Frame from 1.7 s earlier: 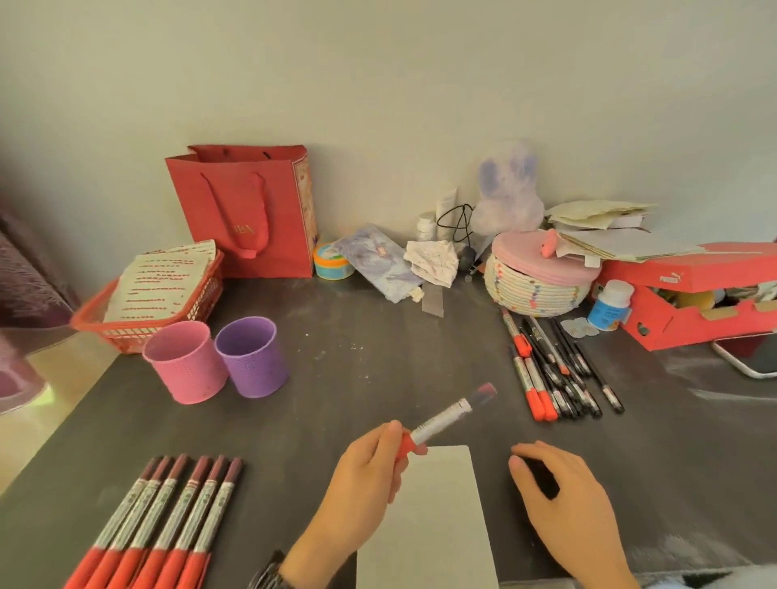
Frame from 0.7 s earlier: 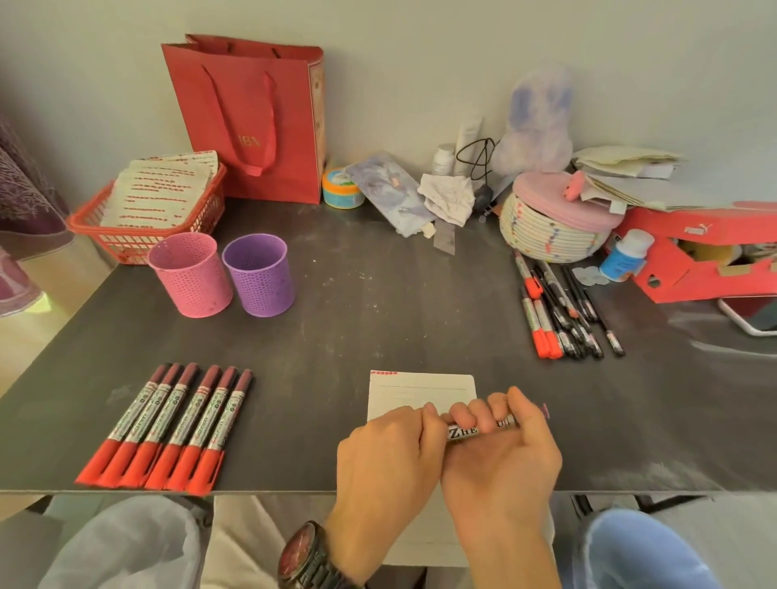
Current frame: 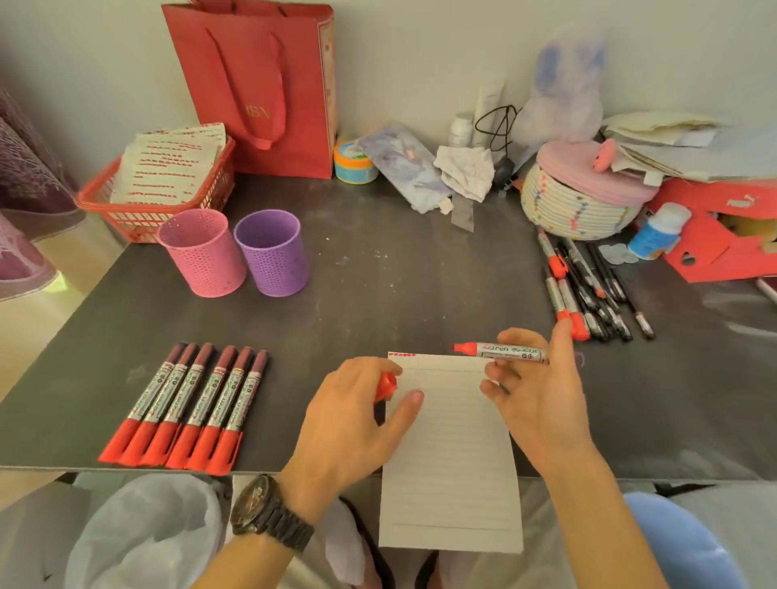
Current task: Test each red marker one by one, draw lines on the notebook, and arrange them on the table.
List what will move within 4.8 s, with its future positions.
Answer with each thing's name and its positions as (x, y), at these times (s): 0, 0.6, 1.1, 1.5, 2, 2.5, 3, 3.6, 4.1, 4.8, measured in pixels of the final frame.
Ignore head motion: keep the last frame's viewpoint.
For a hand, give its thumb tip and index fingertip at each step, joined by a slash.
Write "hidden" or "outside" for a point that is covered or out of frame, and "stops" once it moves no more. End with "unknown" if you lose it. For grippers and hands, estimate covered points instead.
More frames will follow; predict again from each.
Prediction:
red marker: (512, 352) (471, 342) (473, 344) (471, 346) (472, 345) (472, 345) (504, 331) (520, 424) (517, 452) (455, 480)
red marker cap: (385, 386) (409, 401) (408, 402) (408, 403) (408, 402) (406, 402) (405, 397) (372, 391) (395, 434) (405, 462)
left hand: (419, 393)/(402, 384) (434, 424)/(407, 400) (425, 404)/(403, 399) (425, 403)/(408, 390) (425, 403)/(405, 394) (424, 404)/(405, 395) (425, 404)/(407, 395) (396, 387)/(385, 374) (421, 452)/(419, 422) (434, 478)/(440, 459)
right hand: (561, 312)/(495, 335) (438, 326)/(444, 344) (442, 329)/(448, 348) (439, 329)/(445, 348) (441, 329)/(446, 346) (443, 331)/(447, 348) (480, 296)/(479, 318) (533, 416)/(525, 421) (552, 442)/(528, 456) (485, 487)/(466, 487)

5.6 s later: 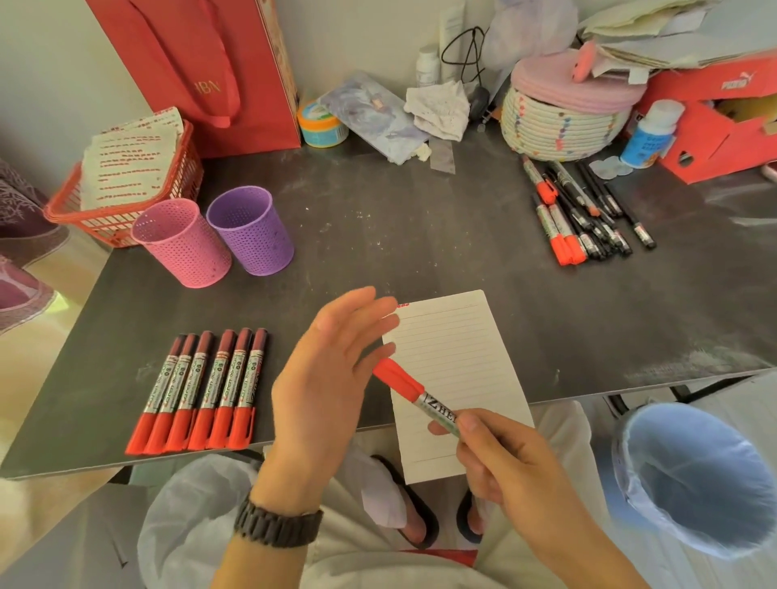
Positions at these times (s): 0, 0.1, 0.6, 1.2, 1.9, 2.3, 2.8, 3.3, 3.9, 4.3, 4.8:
red marker: (437, 410) (417, 415) (427, 414) (415, 348) (268, 398) (272, 392) (267, 385) (265, 371) stops
red marker cap: (398, 379) (381, 383) (378, 372) (375, 358) (267, 440) (273, 432) (266, 424) (257, 422) stops
red marker cap: (546, 193) (546, 193) (546, 193) (546, 193) (546, 193) (546, 193) (546, 193) (546, 193) (546, 193) (546, 193) (519, 177)
left hand: (344, 315)/(380, 296) (343, 304)/(371, 338) (369, 312)/(355, 376) (351, 349)/(365, 353) (117, 350)/(100, 335) (116, 349)/(98, 333) (115, 348)/(98, 333) (116, 349)/(99, 334) (434, 270)/(441, 253) (563, 202)/(569, 174) (527, 175)/(522, 176)
right hand: (464, 413)/(428, 427) (443, 420)/(410, 436) (457, 422)/(424, 444) (428, 350)/(431, 331) (291, 350)/(281, 335) (260, 366)/(265, 335) (256, 359)/(271, 331) (290, 336)/(295, 317) (538, 321)/(536, 299) (542, 308)/(531, 292) (543, 303)/(532, 286)

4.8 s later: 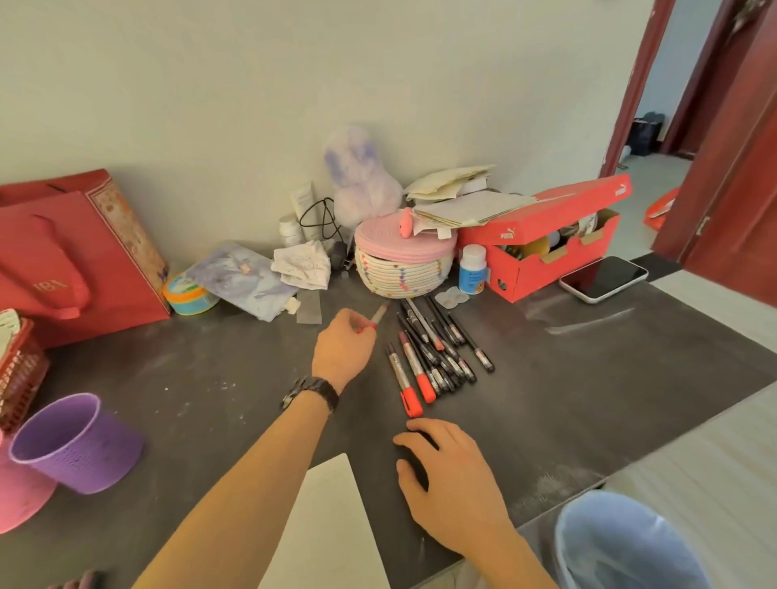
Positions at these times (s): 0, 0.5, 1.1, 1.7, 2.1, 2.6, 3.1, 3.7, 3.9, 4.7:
red marker: (376, 318) (326, 449) (310, 551) outside (415, 446) (325, 435) (326, 452) stops
red marker cap: (368, 327) (269, 479) outside outside outside (283, 558) stops
left hand: (371, 326)/(368, 326) (241, 471)/(285, 474) (224, 551)/outside (286, 582)/outside (160, 586)/outside outside/(282, 538) (297, 574)/(278, 552) (291, 567)/(272, 558) stops
right hand: (399, 459)/(393, 436) (393, 458)/(391, 435) (301, 552)/(289, 549) (360, 490)/(372, 571) (405, 386)/(402, 441) (269, 442)/(280, 457) (278, 458)/(285, 476) stops

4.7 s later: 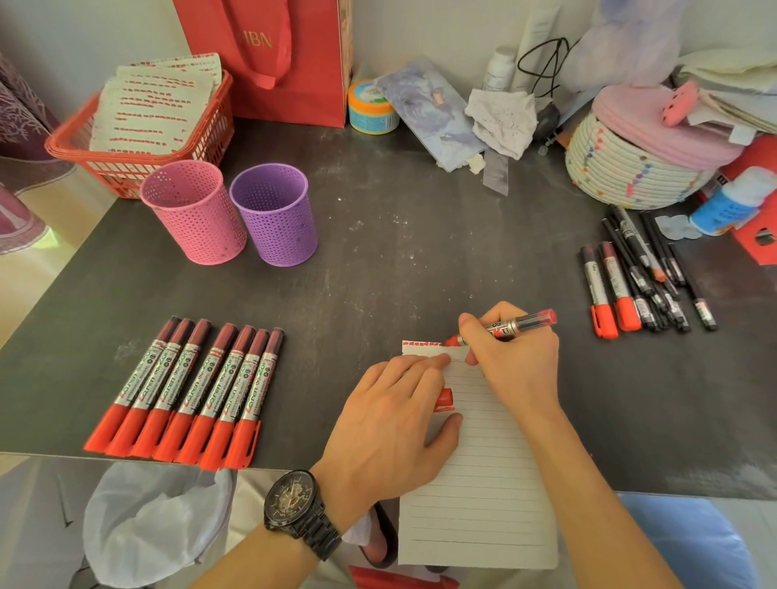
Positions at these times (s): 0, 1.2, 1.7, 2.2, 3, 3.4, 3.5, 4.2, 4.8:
red marker: (501, 330) (572, 452) (539, 477) (503, 483) (466, 497) (448, 508) (466, 517) (451, 445) (281, 407)
red marker cap: (444, 400) (382, 398) (433, 457) (443, 472) (413, 446) (434, 485) (452, 492) (392, 433) (264, 460)
left hand: (460, 414)/(440, 399) (405, 390)/(390, 377) (456, 476)/(457, 442) (473, 491)/(476, 456) (454, 476)/(443, 380) (405, 357)/(387, 430) (427, 360)/(403, 432) (403, 415)/(418, 423) (85, 327)/(87, 302)
right hand: (464, 314)/(469, 337) (596, 431)/(560, 446) (568, 448)/(524, 464) (536, 471)/(498, 478) (470, 516)/(454, 506) (458, 548)/(431, 551) (475, 561)/(448, 564) (469, 438)/(473, 433) (284, 368)/(294, 341)

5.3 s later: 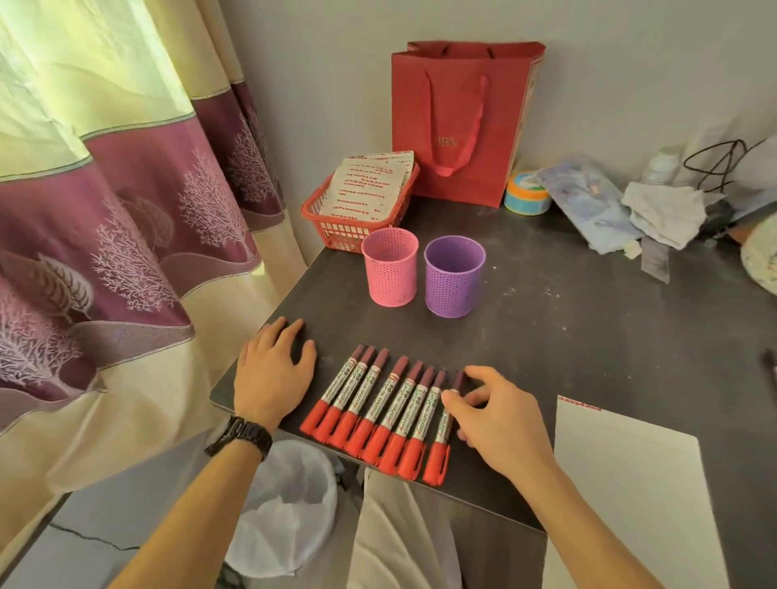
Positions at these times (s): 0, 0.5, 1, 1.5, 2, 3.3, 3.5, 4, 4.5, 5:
red marker: outside outside outside outside (776, 376) (723, 501) (717, 532) outside (716, 438) (683, 440)
red marker cap: outside outside outside outside hidden hidden hidden (589, 469) (605, 501) (608, 503)
left hand: (309, 342)/(298, 322) (309, 341)/(298, 322) (308, 340)/(305, 323) (687, 384)/(716, 373) outside/(763, 408) (681, 465)/(644, 498) (681, 478)/(655, 536) (631, 465)/(581, 487) (649, 549)/(604, 507) (644, 539)/(606, 505)
right hand: (447, 387)/(463, 363) (443, 382)/(463, 366) (636, 425)/(631, 413) (737, 503)/(731, 474) (754, 492)/(734, 461) outside/(773, 502) outside outside (674, 401)/(673, 419) (646, 417)/(658, 447)

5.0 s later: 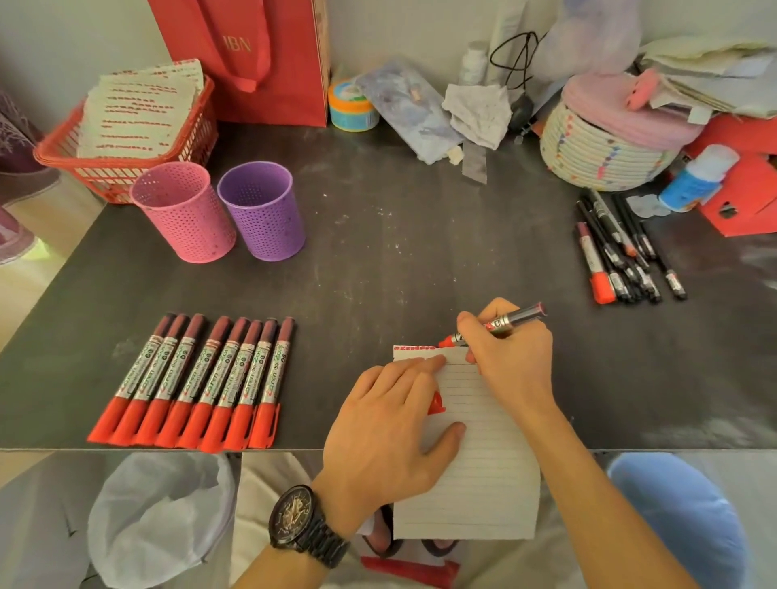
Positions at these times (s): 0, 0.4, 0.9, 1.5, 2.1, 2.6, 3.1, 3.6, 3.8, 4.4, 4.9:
red marker: (495, 325) (494, 326) (495, 325) (497, 325) (561, 320) (581, 386) (576, 423) (514, 439) (507, 447) (431, 441) (430, 446)
red marker cap: (436, 402) (435, 403) (436, 402) (435, 404) (428, 383) (425, 379) (446, 405) (449, 420) (442, 428) (402, 416) (405, 425)
left hand: (464, 424)/(435, 405) (463, 423)/(435, 406) (463, 421)/(435, 407) (462, 422)/(433, 409) (457, 401)/(441, 356) (450, 386)/(458, 354) (475, 424)/(467, 395) (479, 440)/(489, 414) (471, 446)/(479, 416) (360, 296)/(372, 351) (361, 310)/(362, 378)
right hand: (464, 314)/(474, 338) (464, 314)/(472, 337) (465, 314)/(472, 336) (466, 314)/(473, 337) (538, 288)/(538, 320) (585, 379)/(564, 383) (600, 418)/(561, 422) (545, 444)/(510, 425) (525, 456)/(502, 432) (448, 457)/(426, 451) (454, 462)/(435, 454)

